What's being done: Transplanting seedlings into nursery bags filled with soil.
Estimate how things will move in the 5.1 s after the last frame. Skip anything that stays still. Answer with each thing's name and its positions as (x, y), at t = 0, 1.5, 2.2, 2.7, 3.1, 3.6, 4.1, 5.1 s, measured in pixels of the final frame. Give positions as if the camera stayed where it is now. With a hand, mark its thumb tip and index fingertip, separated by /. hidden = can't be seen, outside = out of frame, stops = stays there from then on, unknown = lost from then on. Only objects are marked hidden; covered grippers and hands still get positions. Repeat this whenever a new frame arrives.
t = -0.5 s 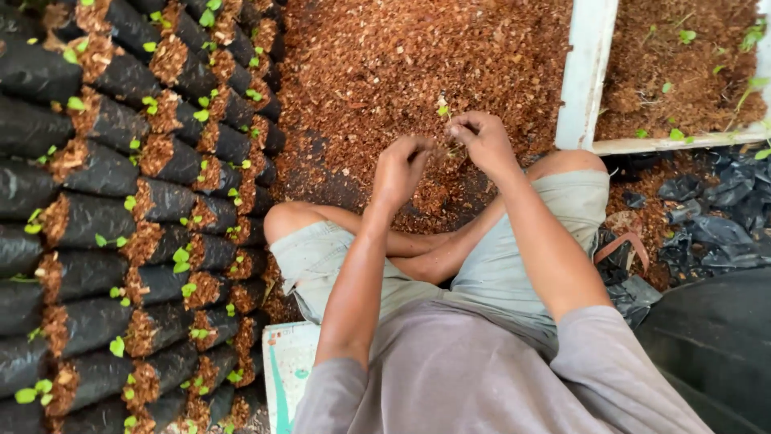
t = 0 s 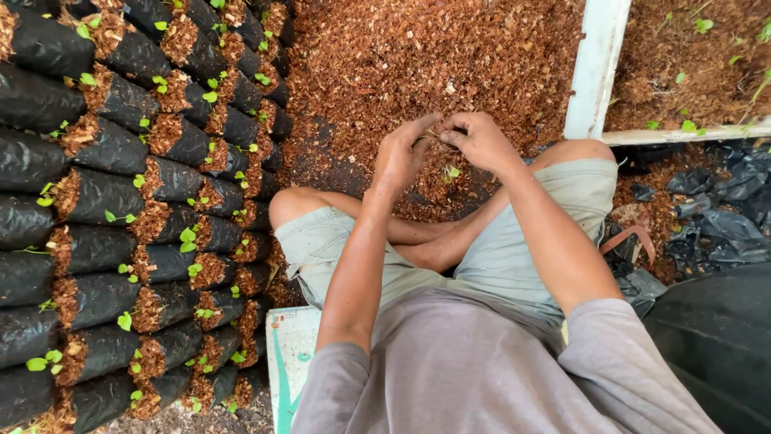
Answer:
small green seedling with thin roots: (434, 134) (418, 110) (415, 118) (412, 124) (415, 131) (420, 139) (420, 150) hidden
small leafy green seedling: (452, 174) hidden hidden hidden hidden hidden hidden (478, 165)
left hand: (430, 138)/(438, 116) (405, 116)/(404, 113) (415, 128)/(405, 104) (410, 128)/(405, 111) (416, 132)/(420, 123) (422, 149)/(423, 143) (421, 151)/(419, 146) (414, 184)/(410, 181)
right hand: (440, 134)/(436, 133) (435, 109)/(432, 104) (426, 125)/(425, 117) (426, 136)/(428, 122) (427, 133)/(421, 132) (422, 132)/(422, 131) (426, 133)/(428, 128) (442, 205)/(432, 178)

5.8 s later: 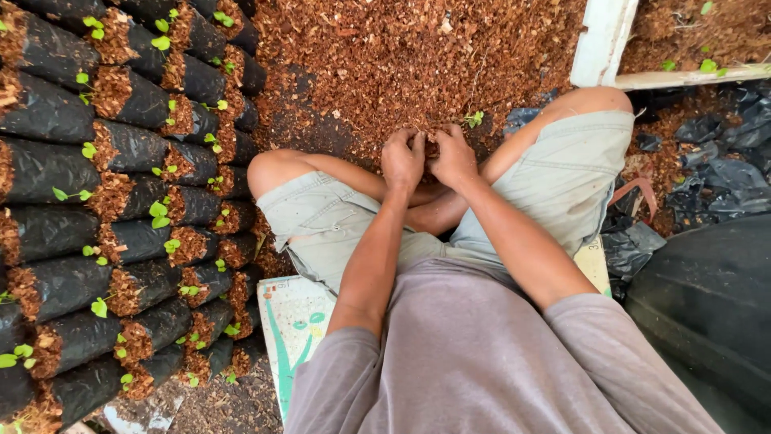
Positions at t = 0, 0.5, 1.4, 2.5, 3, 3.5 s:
left hand: (421, 135)/(416, 134) (423, 146)/(418, 148) (419, 154)/(416, 132) (403, 142)/(412, 130) (401, 144)/(407, 135) (406, 137)/(420, 116)
right hand: (435, 162)/(434, 142) (431, 168)/(425, 141) (435, 145)/(432, 125) (429, 142)/(427, 133) (425, 164)/(431, 118) (442, 149)/(443, 125)

